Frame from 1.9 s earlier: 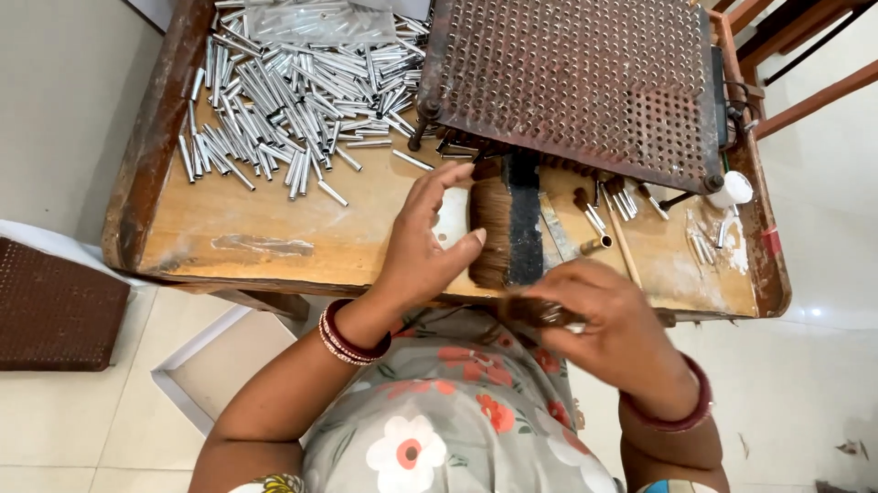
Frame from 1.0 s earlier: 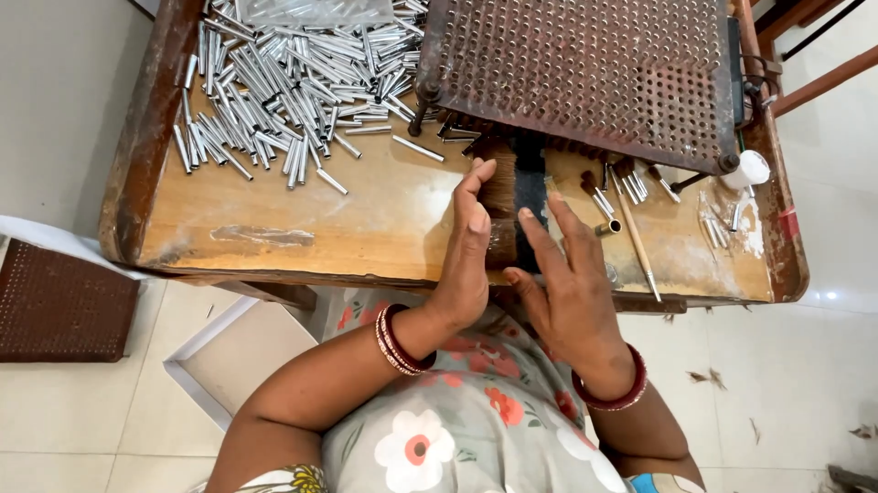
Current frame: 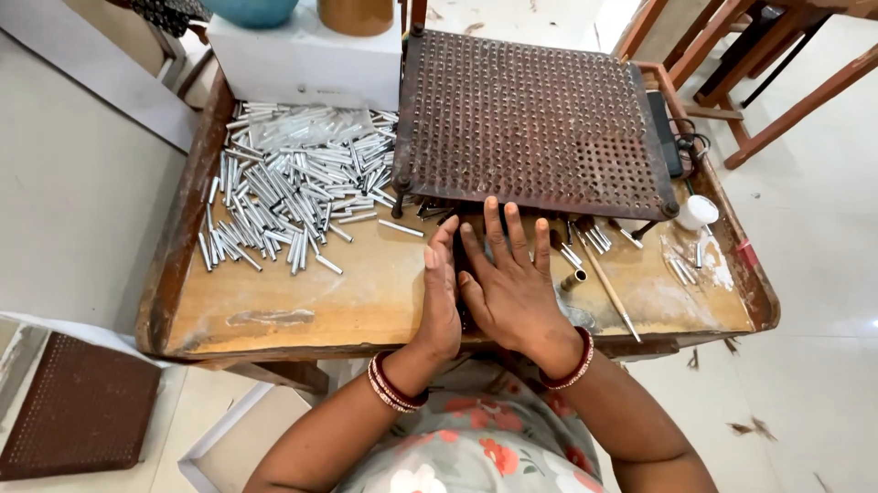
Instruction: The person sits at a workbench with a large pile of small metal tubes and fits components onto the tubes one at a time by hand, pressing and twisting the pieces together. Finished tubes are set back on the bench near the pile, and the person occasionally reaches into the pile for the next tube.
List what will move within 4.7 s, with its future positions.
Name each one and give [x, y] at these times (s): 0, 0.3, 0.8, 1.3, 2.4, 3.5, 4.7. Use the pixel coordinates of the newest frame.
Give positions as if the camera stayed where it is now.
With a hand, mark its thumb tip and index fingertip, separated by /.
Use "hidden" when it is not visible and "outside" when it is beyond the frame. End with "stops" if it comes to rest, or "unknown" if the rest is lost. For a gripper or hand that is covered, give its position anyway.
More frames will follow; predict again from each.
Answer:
bunch of brown bristles: hidden hidden [476, 295] [482, 294] [482, 294] [472, 301] [531, 323]
left hand: [425, 251]/[455, 217] [428, 254]/[458, 220] [400, 286]/[438, 239] [401, 261]/[412, 269] [405, 249]/[385, 223] [435, 291]/[414, 253] [529, 329]/[519, 333]
right hand: [464, 276]/[468, 228] [468, 269]/[477, 223] [469, 322]/[480, 276] [668, 291]/[667, 297] [571, 283]/[568, 279] [479, 310]/[482, 301] [532, 344]/[539, 325]

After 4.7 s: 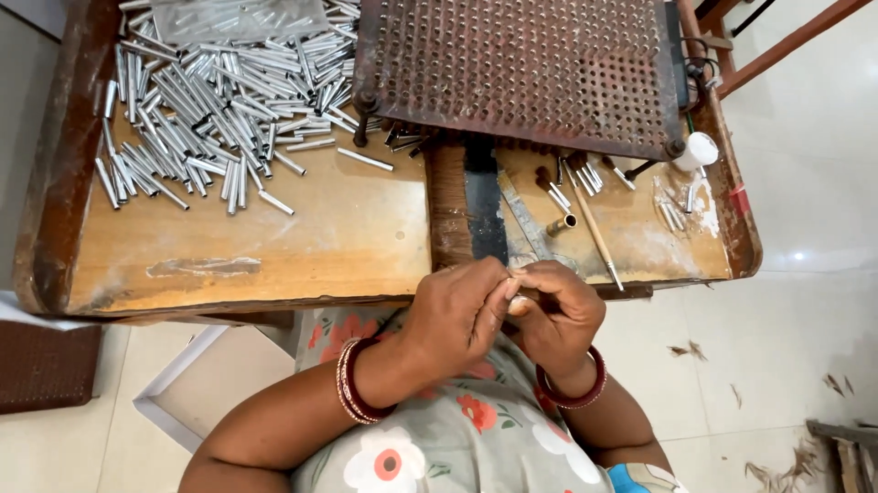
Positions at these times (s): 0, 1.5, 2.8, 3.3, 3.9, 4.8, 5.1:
small brass cylinder mould: [560, 226] hidden [580, 237] stops
left hand: [513, 285]/[502, 289] [551, 240]/[582, 180] [423, 211]/[416, 221] [429, 212]/[419, 212] [455, 227]/[441, 167] [538, 401]/[596, 299] [549, 423]/[602, 289]
right hand: [514, 298]/[522, 278] [579, 233]/[579, 229] [558, 241]/[573, 227] [558, 241]/[580, 235] [611, 261]/[643, 198] [726, 352]/[750, 199] [741, 403]/[759, 212]

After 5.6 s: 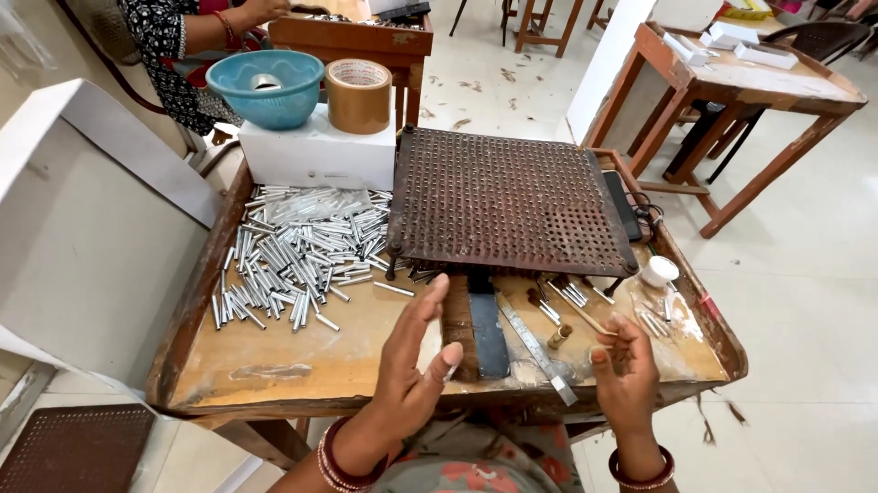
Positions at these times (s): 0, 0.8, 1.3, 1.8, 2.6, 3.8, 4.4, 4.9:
left hand: [461, 354]/[451, 288] [454, 283]/[425, 230] [420, 312]/[404, 289] [426, 315]/[419, 325] [420, 309]/[420, 303] [402, 373]/[373, 282] [449, 416]/[466, 312] [404, 390]/[415, 283]
right hand: [600, 346]/[616, 316] [548, 342]/[559, 332] [549, 343]/[564, 337] [550, 338]/[565, 332] [551, 337]/[568, 334] [584, 413]/[596, 300] [530, 368]/[494, 262] [489, 413]/[458, 296]

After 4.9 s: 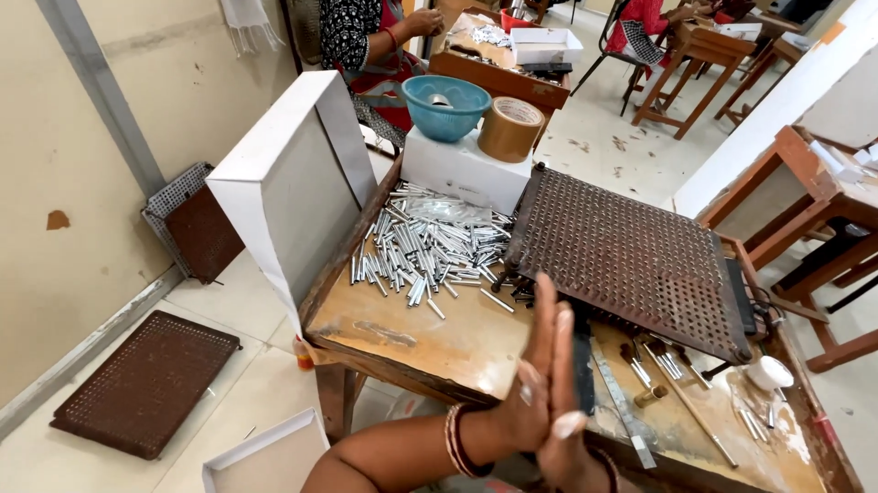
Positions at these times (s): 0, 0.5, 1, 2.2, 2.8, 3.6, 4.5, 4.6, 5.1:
left hand: [524, 365]/[543, 286] [541, 384]/[571, 306] [500, 345]/[492, 248] [446, 324]/[450, 272] [545, 384]/[538, 352] [500, 342]/[498, 336] [510, 345]/[510, 343] [503, 346]/[502, 343] [497, 346]/[494, 336]
right hand: [595, 409]/[576, 308] [615, 387]/[600, 302] [623, 395]/[552, 324] [662, 289]/[696, 247] [629, 416]/[652, 400] [635, 405]/[648, 403] [626, 409]/[646, 410] [623, 410]/[644, 411] [628, 404]/[649, 398]

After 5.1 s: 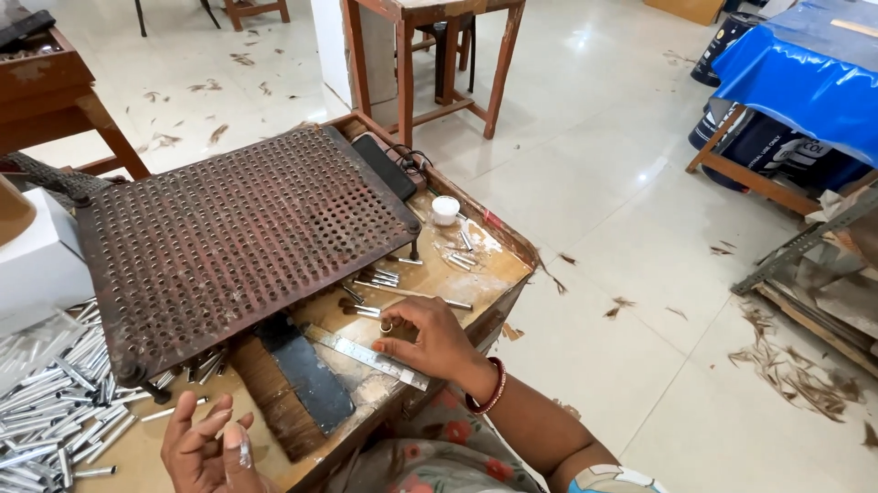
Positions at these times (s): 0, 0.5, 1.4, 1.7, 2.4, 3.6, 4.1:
small brass cylinder mould: [387, 326] [383, 329] [376, 330] [373, 332] [361, 343] stops
bunch of brown bristles: hidden hidden hidden hidden [382, 372] [401, 373] [365, 401]
left hand: [229, 423]/[218, 417] [233, 431]/[220, 418] [233, 433]/[224, 419] [238, 434]/[227, 423] [365, 379]/[377, 387] [106, 429]/[106, 428] [312, 444]/[300, 419]
right hand: [373, 348]/[386, 320] [373, 354]/[390, 330] [373, 335]/[378, 319] [372, 327]/[379, 325] [398, 364]/[397, 358] [402, 359]/[409, 347] [376, 388]/[375, 383]

